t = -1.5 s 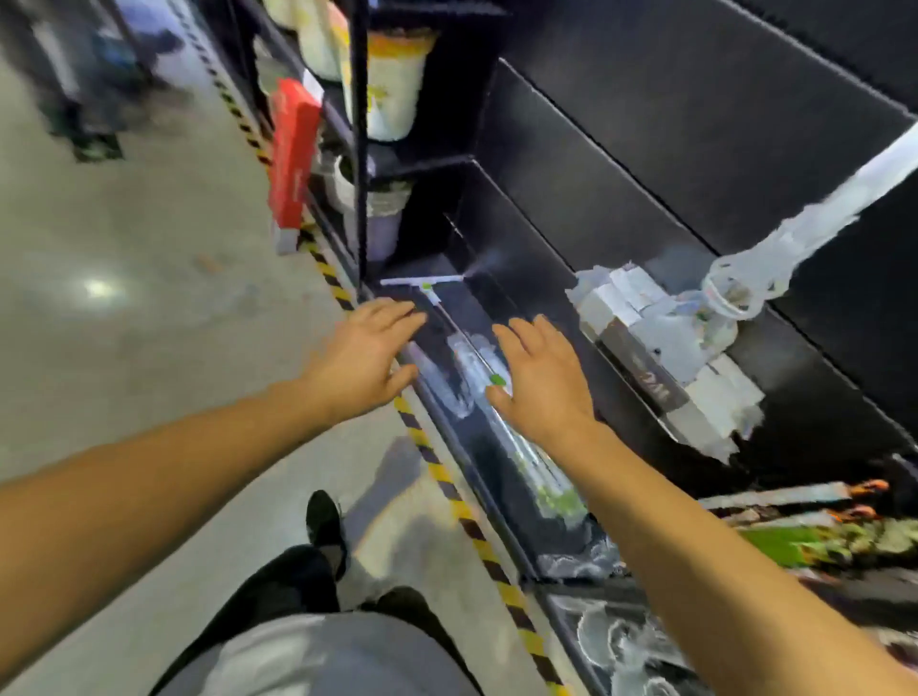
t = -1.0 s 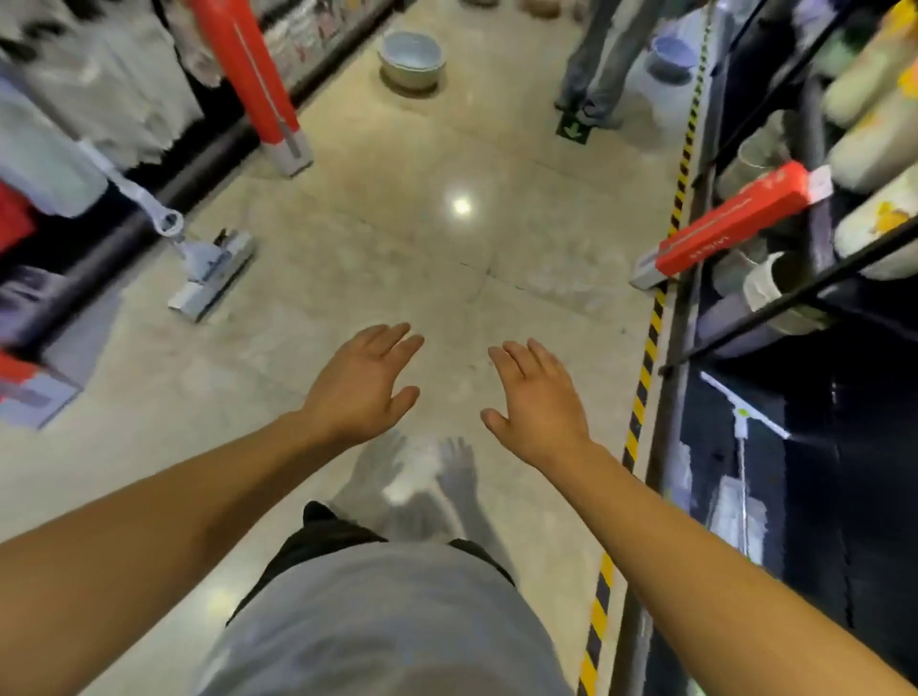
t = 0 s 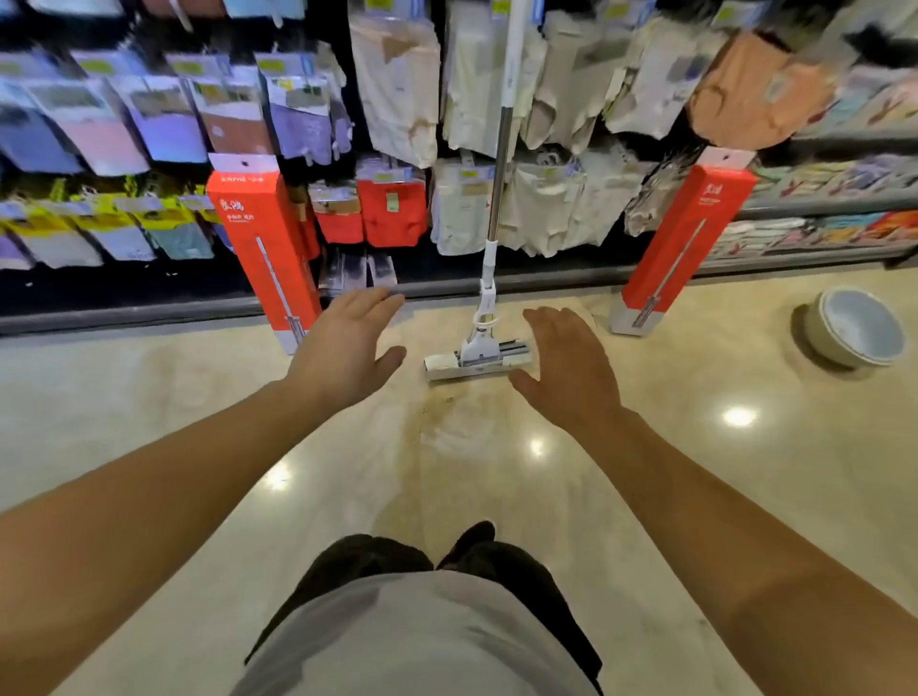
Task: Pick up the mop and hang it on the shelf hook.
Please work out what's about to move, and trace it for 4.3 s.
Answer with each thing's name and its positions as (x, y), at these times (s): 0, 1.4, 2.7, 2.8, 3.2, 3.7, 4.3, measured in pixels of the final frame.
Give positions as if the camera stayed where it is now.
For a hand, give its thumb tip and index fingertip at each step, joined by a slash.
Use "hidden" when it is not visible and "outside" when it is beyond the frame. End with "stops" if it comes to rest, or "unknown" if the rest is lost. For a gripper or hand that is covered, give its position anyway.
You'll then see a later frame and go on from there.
white mop with steel pole: (499, 194) (528, 92) (642, 199) (677, 235) (861, 541) outside hidden
left hand: (397, 352)/(392, 298) (510, 22)/outside (667, 185)/(670, 183) (714, 220)/(713, 219) outside outside unknown
right hand: (513, 372)/(532, 317) outside (718, 122)/(732, 109) (773, 159)/(793, 149) outside unknown

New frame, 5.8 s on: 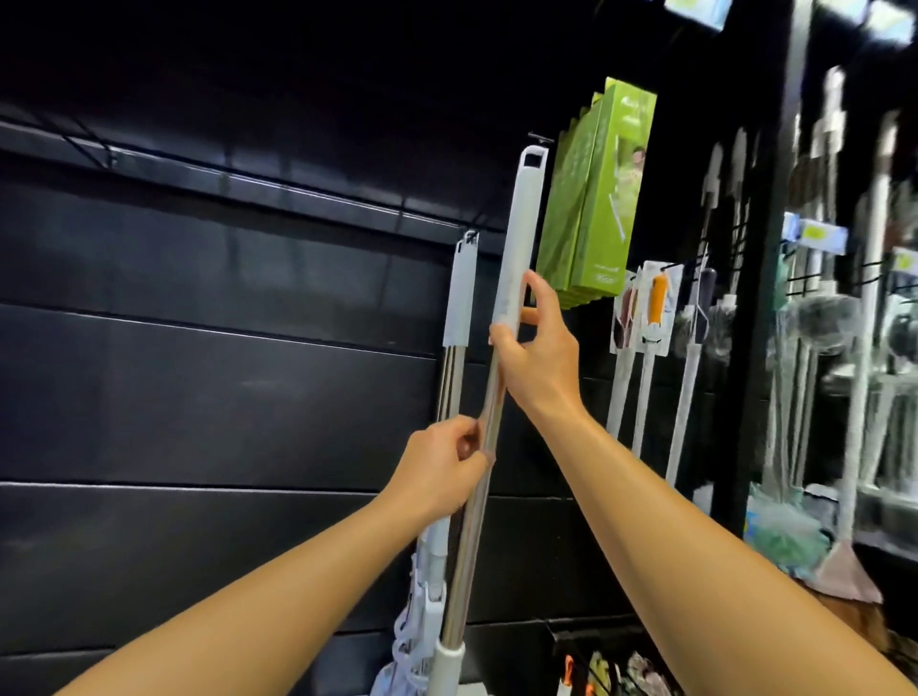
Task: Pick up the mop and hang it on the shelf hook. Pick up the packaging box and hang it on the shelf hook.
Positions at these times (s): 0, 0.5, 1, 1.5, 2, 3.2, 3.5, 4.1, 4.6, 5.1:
white mop with steel pole: (470, 524) (468, 476) (448, 479) (444, 472) (443, 439) stops
left hand: (492, 450)/(492, 448) (488, 402)/(486, 404) (469, 410)/(467, 417) (455, 429)/(447, 398) (461, 599)/(465, 551) outside outside outside outside outside
right hand: (499, 319)/(528, 269) (496, 307)/(517, 266) (475, 331)/(492, 296) (470, 390)/(478, 353) (530, 637)/(539, 584) unknown

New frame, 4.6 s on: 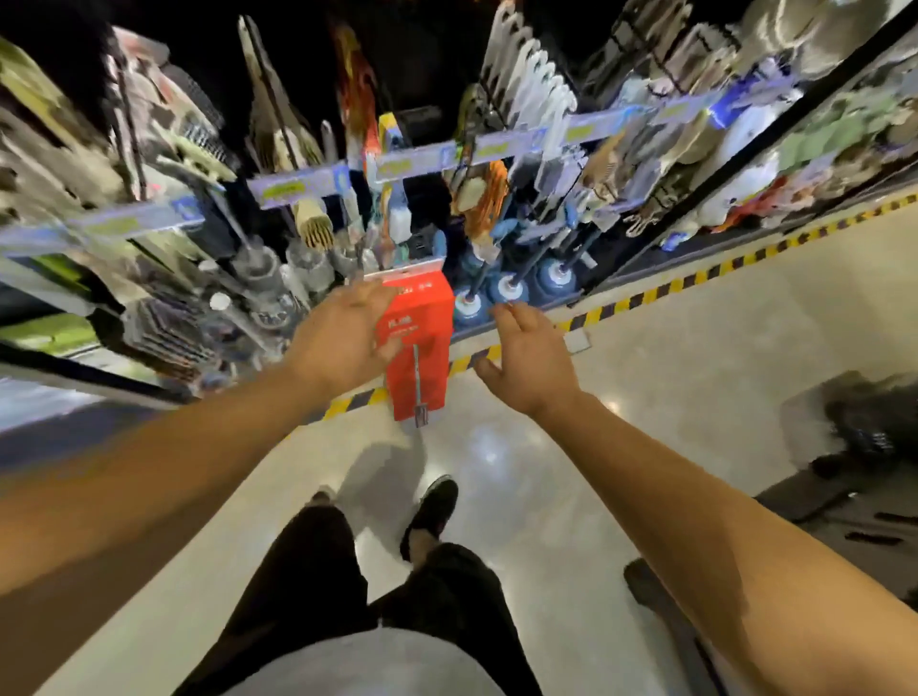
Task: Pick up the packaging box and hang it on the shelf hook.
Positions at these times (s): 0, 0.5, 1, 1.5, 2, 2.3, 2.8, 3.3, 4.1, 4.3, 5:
tall red mop box: (419, 349) (419, 349) (421, 368) (443, 386) (418, 392) (336, 437) outside outside hidden hidden hidden
left hand: (398, 337)/(392, 283) (391, 332)/(387, 298) (395, 390)/(399, 353) (408, 404)/(391, 353) (377, 443)/(354, 379) (321, 580)/(241, 506) unknown
right hand: (477, 356)/(497, 306) (437, 323)/(443, 290) (443, 360)/(448, 306) (458, 387)/(457, 336) (429, 414)/(431, 354) (380, 514)/(339, 432) unknown

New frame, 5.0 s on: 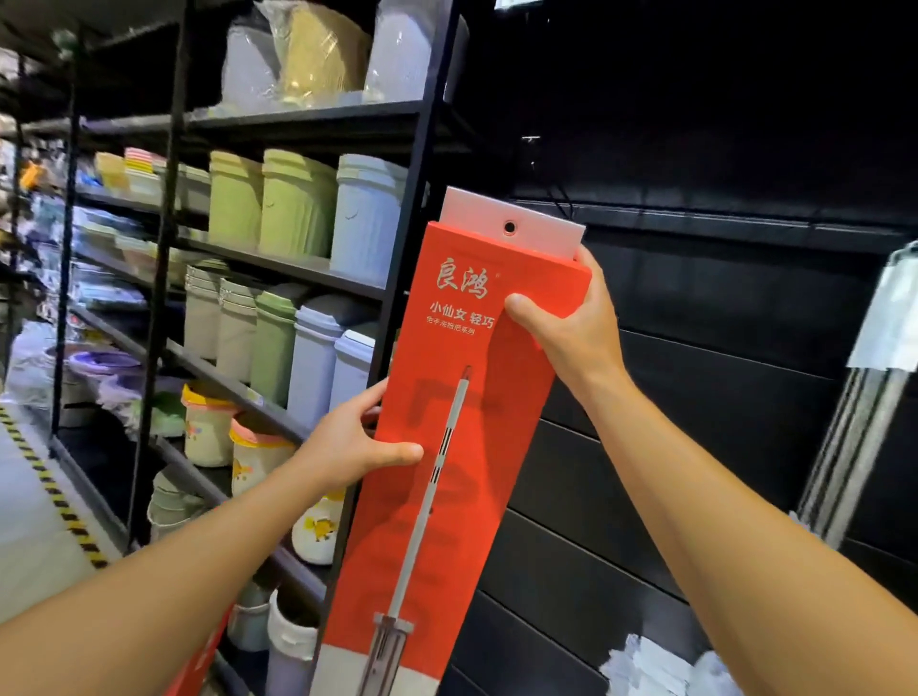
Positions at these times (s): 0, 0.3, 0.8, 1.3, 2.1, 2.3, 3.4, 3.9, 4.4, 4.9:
tall red mop box: (448, 452) (454, 383) (496, 320) (499, 294) (504, 293) (505, 295) (501, 294) (501, 287) stops
left hand: (422, 453)/(412, 384) (435, 384)/(434, 336) (481, 321)/(482, 290) (489, 290)/(489, 261) (496, 285)/(499, 258) (496, 287)/(499, 260) (494, 296)/(494, 260) (494, 284)/(496, 252) (491, 278)/(494, 253) (489, 274)/(491, 247)
right hand: (506, 295)/(565, 242) (494, 261)/(547, 215) (522, 225)/(569, 183) (518, 201)/(551, 170) (518, 201)/(551, 170) (516, 201)/(551, 171) (513, 210)/(552, 177) (515, 198)/(549, 169) (516, 188)/(537, 174) (519, 184)/(541, 170)

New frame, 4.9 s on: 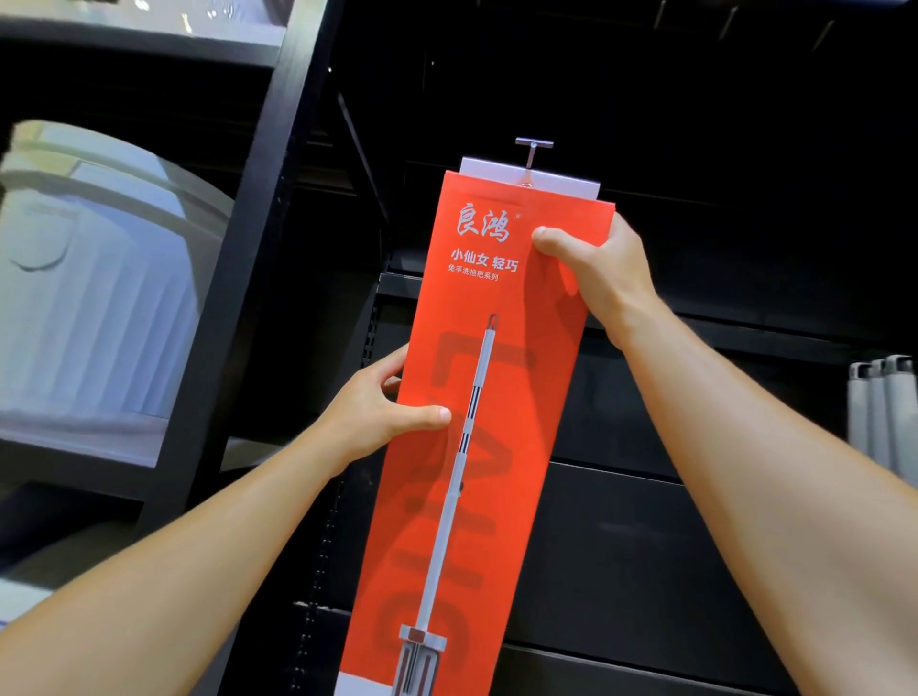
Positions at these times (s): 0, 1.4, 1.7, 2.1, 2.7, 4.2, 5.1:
tall red mop box: (473, 431) (468, 430) (471, 446) (464, 455) (461, 470) (463, 482) (466, 561)
left hand: (452, 410)/(444, 351) (444, 444)/(429, 358) (449, 445)/(438, 379) (454, 445)/(440, 384) (451, 445)/(437, 399) (447, 454)/(437, 393) outside
right hand: (535, 229)/(557, 211) (568, 225)/(566, 242) (537, 254)/(554, 247) (499, 323)/(541, 275) (497, 348)/(524, 310) (490, 428)/(508, 362) outside

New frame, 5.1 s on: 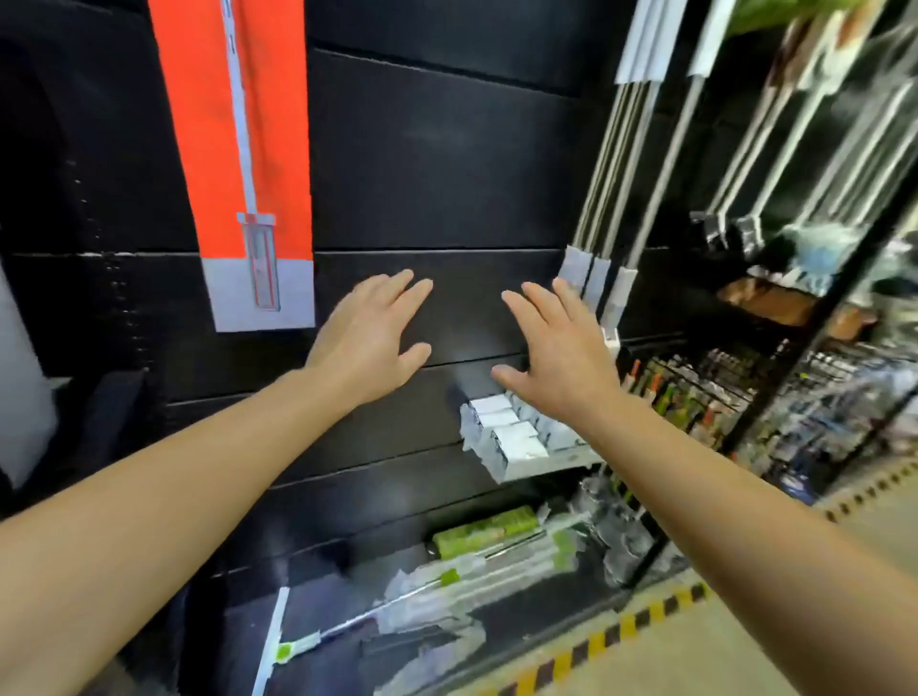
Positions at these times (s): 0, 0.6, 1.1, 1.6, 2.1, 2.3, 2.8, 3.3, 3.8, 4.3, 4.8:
left hand: (426, 342)/(422, 277) outside unknown
right hand: (490, 365)/(509, 285) outside unknown

